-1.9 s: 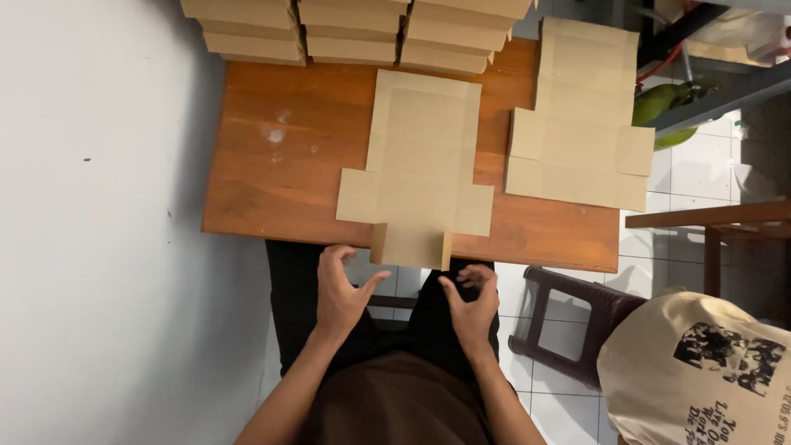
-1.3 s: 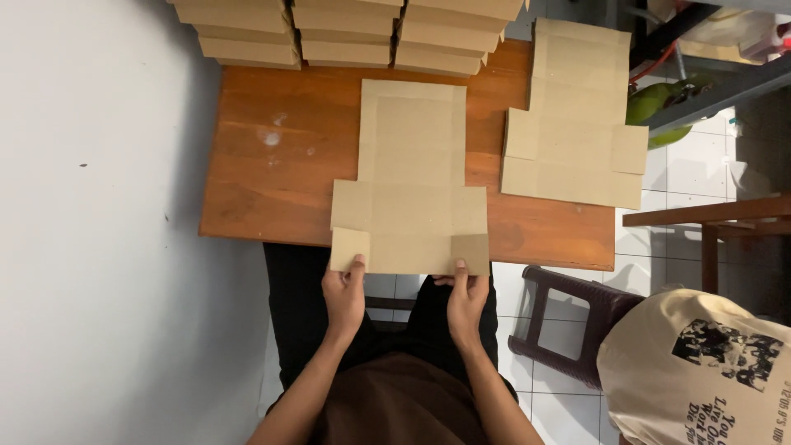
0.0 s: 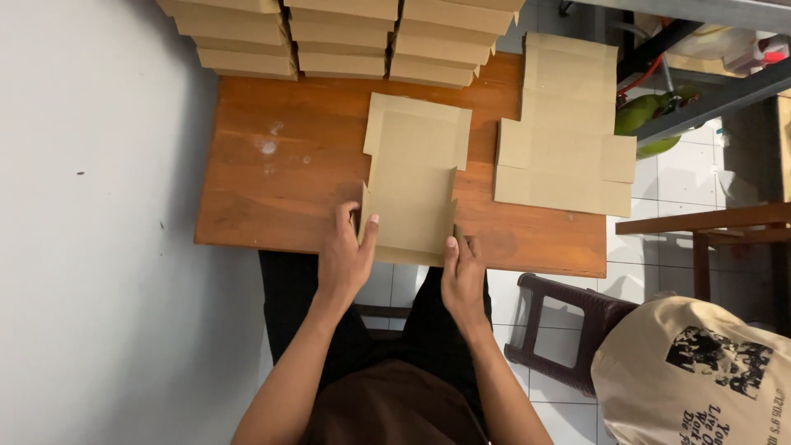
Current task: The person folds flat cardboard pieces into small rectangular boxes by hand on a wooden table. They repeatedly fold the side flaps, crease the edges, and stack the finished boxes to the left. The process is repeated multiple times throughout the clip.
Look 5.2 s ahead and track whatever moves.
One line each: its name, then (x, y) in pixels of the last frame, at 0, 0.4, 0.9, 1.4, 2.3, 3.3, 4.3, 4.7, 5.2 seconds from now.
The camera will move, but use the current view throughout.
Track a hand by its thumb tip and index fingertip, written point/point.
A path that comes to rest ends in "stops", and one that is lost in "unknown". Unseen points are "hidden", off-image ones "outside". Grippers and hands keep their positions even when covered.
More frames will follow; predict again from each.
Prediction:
brown cardboard box blank: (414, 179) (415, 174) (410, 184) (404, 179) (407, 184) (408, 181) (408, 191) (405, 214) (406, 214)
left hand: (374, 219)/(356, 206) (375, 207)/(352, 183) (376, 230)/(366, 207) (396, 244)/(386, 202) (371, 203)/(350, 178) (398, 194)/(386, 162) (404, 218)/(407, 190) (389, 173)/(355, 146) (397, 180)/(390, 149)
right hand: (452, 239)/(444, 240) (466, 233)/(483, 204) (444, 237)/(450, 223) (405, 243)/(409, 215) (447, 216)/(458, 192) (411, 191)/(431, 163) (417, 206)/(419, 185) (437, 178)/(465, 152) (424, 175)/(442, 158)

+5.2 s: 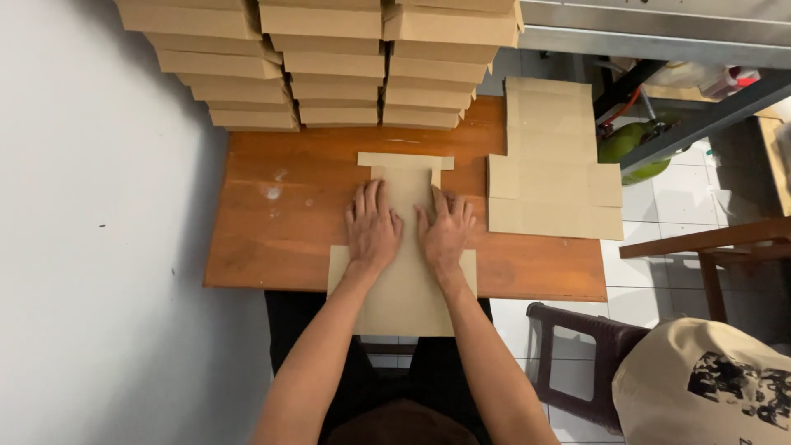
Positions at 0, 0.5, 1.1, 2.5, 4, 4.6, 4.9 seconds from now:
left hand: (394, 213)/(385, 184) (403, 212)/(387, 176) (395, 219)/(386, 194) (391, 185)/(355, 168) (404, 183)/(400, 155) (395, 196)/(400, 171) (390, 198)/(373, 169)
right hand: (419, 207)/(435, 190) (408, 207)/(426, 180) (419, 211)/(427, 195) (431, 187)/(460, 173) (413, 183)/(417, 148) (405, 196)/(407, 170) (427, 199)/(442, 171)

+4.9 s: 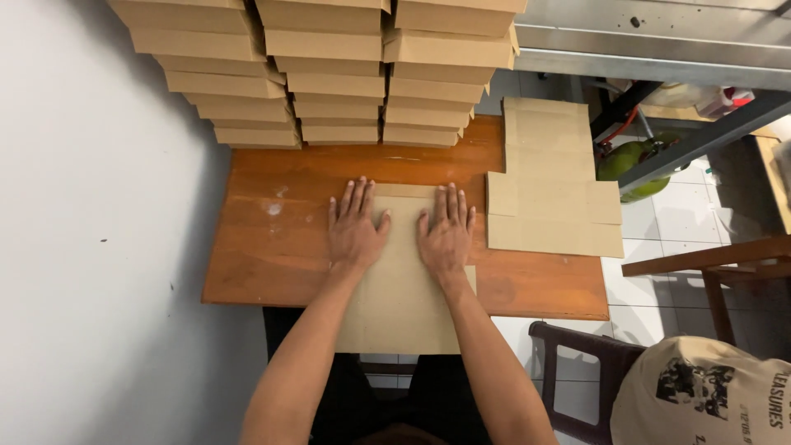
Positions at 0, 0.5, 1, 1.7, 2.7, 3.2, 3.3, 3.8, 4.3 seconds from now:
brown cardboard box blank: (403, 267) (403, 264) (399, 266) (400, 263) (398, 255) stops
left hand: (388, 214)/(372, 185) (372, 212)/(359, 189) (397, 239)/(376, 200) (376, 266)/(360, 227) (347, 294)/(330, 263) (391, 312)/(383, 274) (393, 315)/(384, 275) (396, 340)/(410, 318) (366, 340)/(373, 305)
right hand: (424, 215)/(440, 188) (440, 213)/(453, 195) (407, 229)/(424, 201) (417, 259)/(427, 234) (455, 297)/(472, 274) (389, 321)/(399, 280) (391, 341)/(400, 282) (397, 345)/(396, 320) (423, 340)/(426, 302)

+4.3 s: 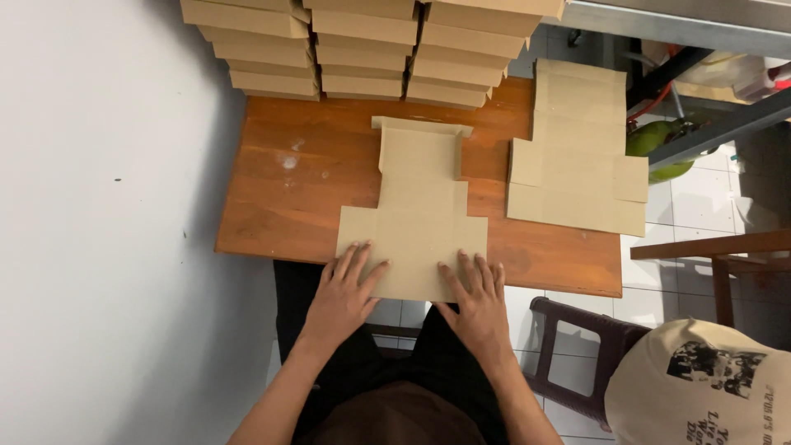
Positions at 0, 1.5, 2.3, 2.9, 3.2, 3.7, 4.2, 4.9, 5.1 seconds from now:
left hand: (379, 297)/(388, 264) (350, 284)/(371, 283) (369, 274)/(368, 267) (370, 272)/(350, 258) (380, 275)/(373, 248) (394, 221)/(367, 207) (397, 223)/(383, 199) (394, 211)/(380, 182) (400, 201)/(390, 189)
right hand: (433, 302)/(440, 265) (493, 293)/(458, 303) (470, 303)/(474, 269) (471, 298)/(476, 252) (477, 272)/(475, 245) (469, 233)/(496, 214) (465, 232)/(493, 200) (466, 221)/(464, 202) (461, 212)/(474, 202)

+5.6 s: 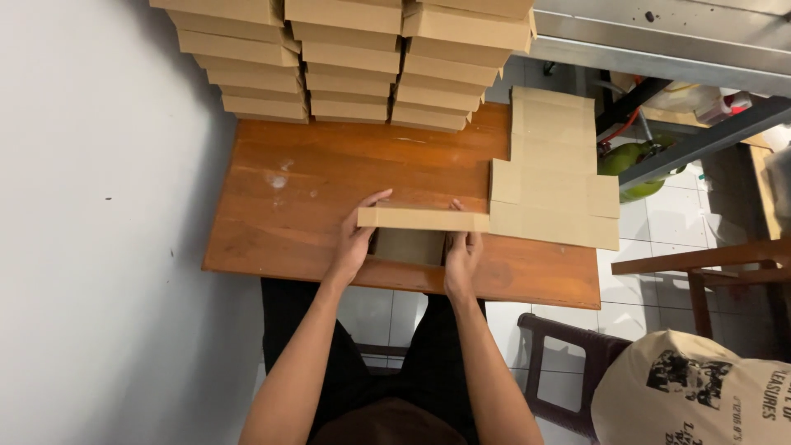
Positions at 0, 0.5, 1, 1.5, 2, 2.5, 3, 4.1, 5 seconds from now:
brown cardboard box blank: (414, 232) (406, 237) (397, 232) (400, 225) (399, 220) (404, 222) (408, 219) (402, 216) (394, 236)
left hand: (383, 204)/(390, 187) (339, 210)/(367, 187) (361, 229)/(345, 189) (358, 213)/(340, 182) (357, 208)/(344, 186) (390, 233)/(371, 191) (414, 267)/(391, 207) (410, 258)/(390, 204) (364, 267)/(362, 249)
right hand: (463, 219)/(456, 199) (463, 245)/(453, 214) (437, 243)/(446, 227) (432, 243)/(446, 231) (428, 245)/(445, 232) (426, 242)/(442, 230) (432, 237)/(446, 218) (411, 264)/(422, 231) (426, 272)/(419, 237)

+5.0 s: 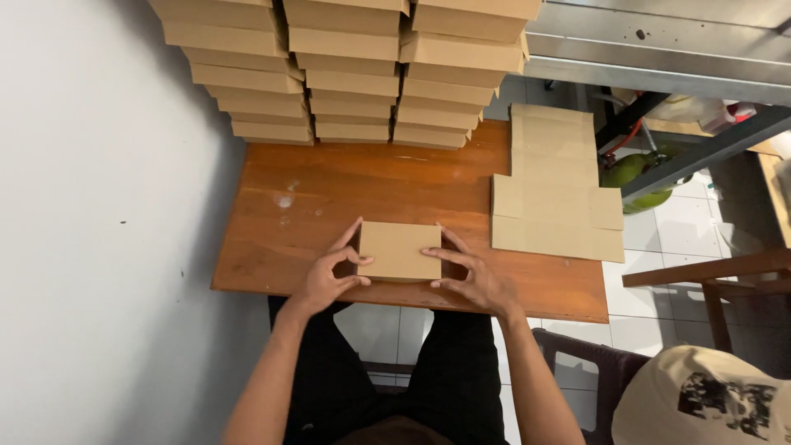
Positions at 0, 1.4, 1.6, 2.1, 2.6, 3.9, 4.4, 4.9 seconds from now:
brown cardboard box blank: (400, 252) (329, 208) (316, 199) (264, 162) (272, 154) stops
left hand: (371, 284)/(368, 266) (361, 238)/(321, 205) (351, 227)/(309, 196) (304, 183)/(256, 160) (305, 179)/(236, 154) (451, 343)/(378, 280) outside/(234, 435) (342, 223)/(349, 226)
right hand: (433, 289)/(425, 253) (353, 245)/(350, 207) (351, 255)/(358, 197) (360, 238)/(364, 200) (366, 235)/(369, 202) (495, 238)/(498, 216) (498, 246)/(505, 229) (521, 250)/(509, 232)

